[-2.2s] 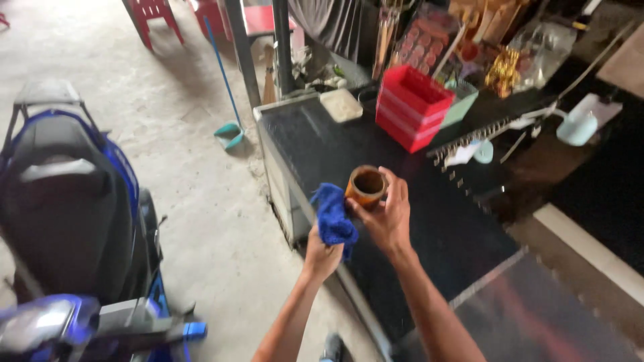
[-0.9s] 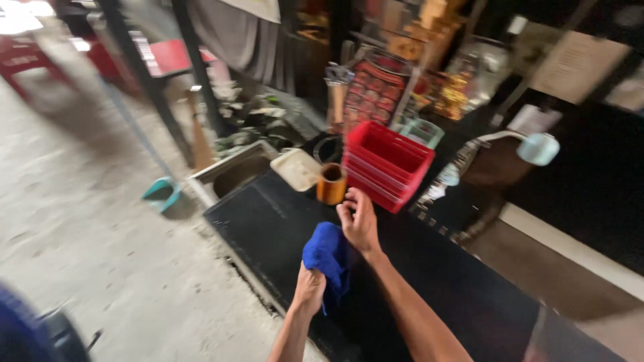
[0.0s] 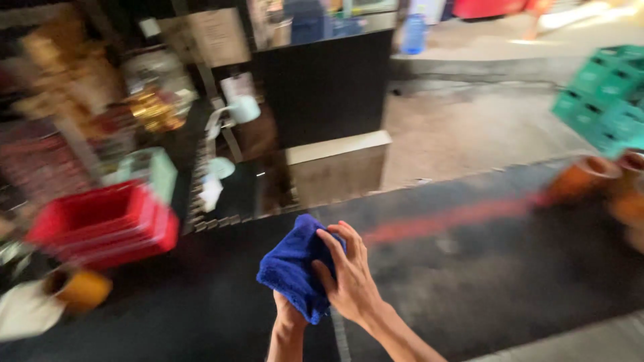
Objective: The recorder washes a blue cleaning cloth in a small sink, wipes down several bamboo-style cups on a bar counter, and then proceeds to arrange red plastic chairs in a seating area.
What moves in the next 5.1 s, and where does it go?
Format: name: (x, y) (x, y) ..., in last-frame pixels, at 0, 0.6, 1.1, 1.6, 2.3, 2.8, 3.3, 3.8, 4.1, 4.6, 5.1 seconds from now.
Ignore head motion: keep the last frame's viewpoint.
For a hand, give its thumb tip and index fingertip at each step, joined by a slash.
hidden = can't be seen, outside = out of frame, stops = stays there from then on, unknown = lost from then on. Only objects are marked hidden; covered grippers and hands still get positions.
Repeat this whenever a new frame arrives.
blue cleaning cloth: (296, 267) (451, 235) (491, 220) (541, 197) (590, 199) (611, 214) (609, 198) (573, 209) (591, 201) (627, 198) (616, 201)
brown bamboo cup: hidden (584, 200) (584, 200) (565, 179) outside outside outside outside outside outside outside
left hand: (279, 264)/(305, 237) (442, 242)/(449, 226) (480, 208)/(499, 211) (568, 207)/(541, 174) (621, 199)/(580, 178) (641, 208)/(602, 186) outside/(589, 182) (600, 207)/(563, 192) (625, 201)/(573, 182) outside/(606, 182) outside/(598, 182)
right hand: (318, 263)/(320, 231) (470, 244)/(479, 221) (556, 228)/(597, 214) (534, 218)/(554, 188) (633, 219)/(632, 159) outside (618, 220)/(635, 171) (613, 222)/(630, 166) (618, 216)/(620, 159) outside/(643, 168) outside/(634, 154)

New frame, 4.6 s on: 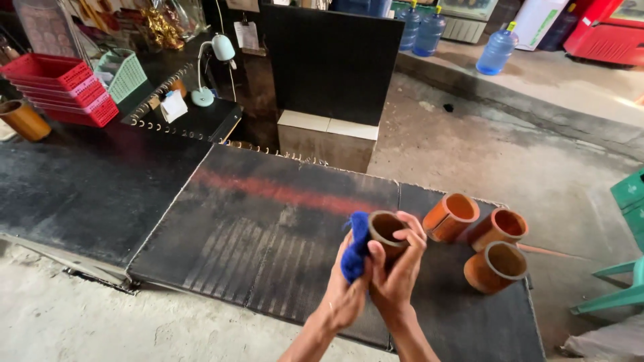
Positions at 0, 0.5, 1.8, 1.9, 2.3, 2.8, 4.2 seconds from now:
blue cleaning cloth: (354, 248) (334, 241) (368, 267) (356, 256) (327, 208) (261, 264) outside
brown bamboo cup: (387, 239) (366, 248) (289, 223) (302, 230) (320, 246) (203, 266) outside
left hand: (374, 261)/(367, 228) (352, 249)/(352, 221) (307, 227)/(279, 196) (313, 224)/(292, 202) (324, 248)/(310, 214) (191, 290)/(173, 258) outside
right hand: (373, 243)/(396, 230) (368, 252)/(389, 209) (378, 252)/(364, 253) (378, 251)/(361, 233) (352, 222)/(326, 207) (260, 273)/(254, 247) outside

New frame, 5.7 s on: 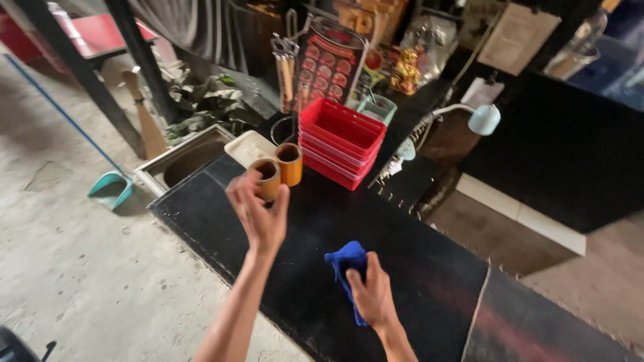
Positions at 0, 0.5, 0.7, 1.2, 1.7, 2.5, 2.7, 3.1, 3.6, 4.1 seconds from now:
blue cleaning cloth: (347, 269) (438, 283) (474, 327) outside outside outside outside outside outside outside
left hand: (289, 190)/(261, 178) (417, 288)/(420, 260) (457, 328)/(468, 318) outside outside outside outside outside outside outside
right hand: (349, 270)/(357, 270) (436, 288)/(442, 279) (472, 327)/(483, 326) outside outside outside outside outside outside outside

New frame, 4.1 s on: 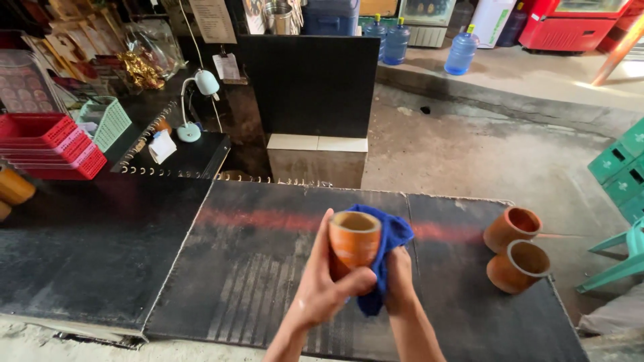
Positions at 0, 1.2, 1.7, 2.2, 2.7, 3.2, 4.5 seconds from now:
blue cleaning cloth: (387, 246) (395, 255) (408, 254) (401, 256) (401, 240) (388, 237) (359, 282)
orange bamboo cup with white writing: (353, 244) (358, 247) (367, 254) (346, 246) (383, 268) (390, 268) (320, 261)
left hand: (363, 259)/(330, 211) (376, 273)/(331, 219) (389, 298)/(341, 222) (369, 279)/(315, 225) (404, 305)/(352, 245) (399, 304)/(356, 242) (303, 248)/(330, 238)
right hand: (381, 233)/(369, 223) (390, 242)/(379, 222) (400, 240)/(385, 231) (419, 242)/(395, 232) (420, 254)/(379, 234) (408, 242)/(379, 234) (339, 286)/(341, 255)

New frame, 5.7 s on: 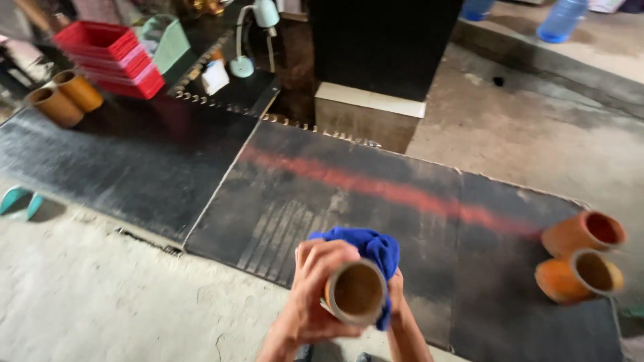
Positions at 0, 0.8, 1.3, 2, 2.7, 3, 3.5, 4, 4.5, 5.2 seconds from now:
blue cleaning cloth: (372, 255) (227, 268) (215, 282) (199, 188) (151, 161) (162, 153) (236, 160) (360, 222) (503, 284) (565, 223)
orange bamboo cup with white writing: (354, 291) (202, 298) (133, 220) (141, 135) (157, 113) stops
orange-brown bamboo cup with grey rim: (578, 277) (578, 277) (578, 277) (578, 277) (578, 277) (578, 277) (578, 277) (578, 277) (578, 277) (558, 170)
left hand: (365, 321)/(350, 252) (122, 335)/(135, 267) (91, 226)/(12, 207) (137, 130)/(88, 113) (131, 124)/(109, 104) (144, 142)/(162, 128) (224, 141)/(232, 138) (357, 183)/(364, 178) (478, 223)/(487, 207) (528, 208)/(526, 166)
right hand: (376, 253)/(353, 237) (225, 246)/(206, 262) (216, 290)/(209, 275) (206, 179)/(196, 171) (149, 157)/(148, 147) (168, 144)/(168, 138) (255, 153)/(253, 148) (414, 212)/(375, 191) (514, 314)/(471, 289) (619, 233)/(564, 215)

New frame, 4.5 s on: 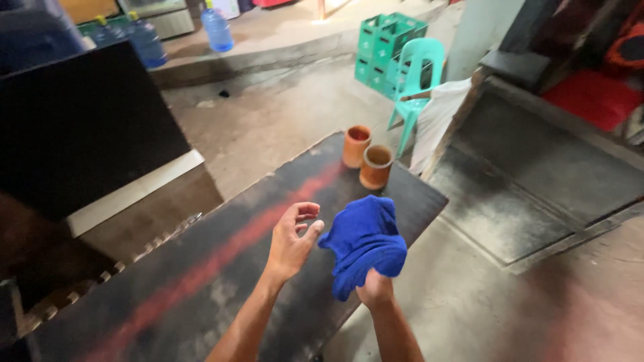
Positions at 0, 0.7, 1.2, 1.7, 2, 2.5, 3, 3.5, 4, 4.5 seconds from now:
blue cleaning cloth: (364, 243) (357, 174) (388, 149) (401, 159) (385, 178) (385, 185) (348, 208) (350, 216) (349, 177) (358, 198)
orange-brown bamboo cup with grey rim: (376, 167) (328, 161) (369, 139) (394, 138) (383, 157) (389, 183) (378, 206) (363, 208) (375, 178) (369, 190)
left hand: (320, 221)/(315, 205) (336, 180)/(312, 155) (366, 152)/(344, 139) (400, 156)/(354, 149) (372, 170)/(344, 163) (383, 203)/(337, 192) (382, 223)/(324, 220) (361, 225)/(311, 217) (377, 193)/(310, 201) (369, 198)/(317, 196)
right hand: (384, 254)/(354, 266) (380, 160)/(353, 170) (368, 147)/(367, 140) (391, 148)/(365, 150) (372, 192)/(364, 171) (370, 189)/(347, 181) (337, 214)/(320, 211) (349, 234)/(327, 220) (353, 186)/(326, 186) (348, 210)/(321, 204)

